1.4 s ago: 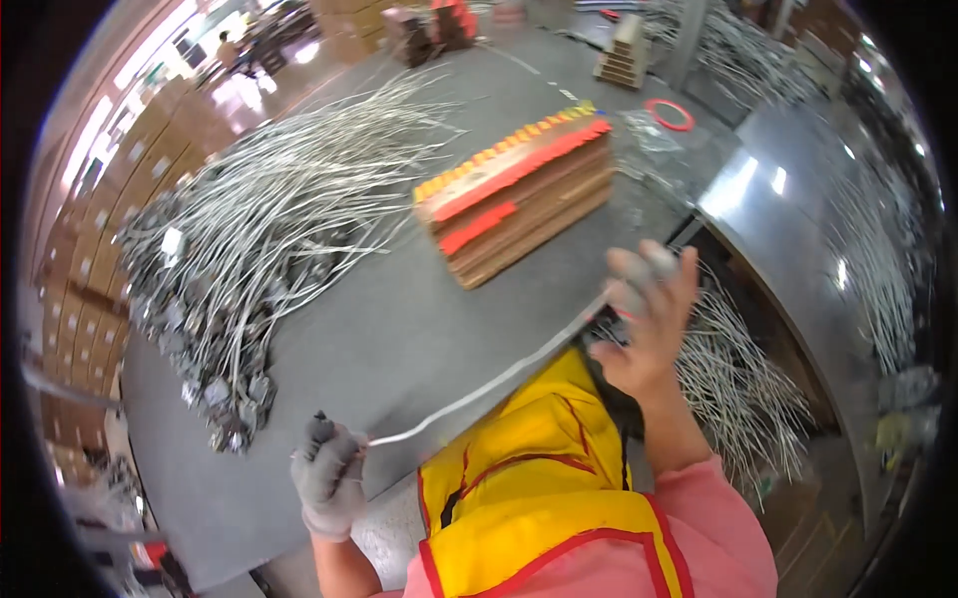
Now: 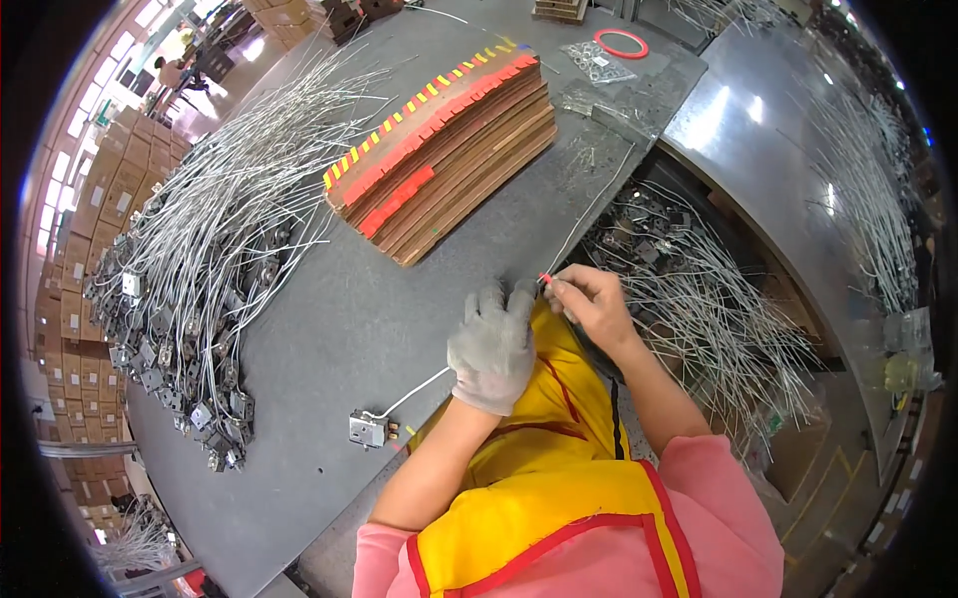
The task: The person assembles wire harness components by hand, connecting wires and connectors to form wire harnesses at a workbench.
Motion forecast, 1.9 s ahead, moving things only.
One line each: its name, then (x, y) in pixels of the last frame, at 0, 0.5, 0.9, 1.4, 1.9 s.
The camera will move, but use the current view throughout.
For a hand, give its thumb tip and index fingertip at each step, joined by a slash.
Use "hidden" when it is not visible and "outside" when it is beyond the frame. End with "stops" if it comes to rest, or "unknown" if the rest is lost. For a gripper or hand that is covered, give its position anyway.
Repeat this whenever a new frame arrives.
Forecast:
long white wire with metal connector block: (516, 306) (516, 306) (518, 308) (515, 315) (527, 340)
left hand: (520, 318)/(529, 285) (517, 316)/(531, 283) (513, 320)/(533, 283) (465, 344)/(464, 319) (494, 353)/(495, 337)
right hand: (555, 287)/(549, 293) (554, 283)/(546, 295) (573, 287)/(558, 285) (566, 282)/(567, 253) (629, 292)/(650, 281)

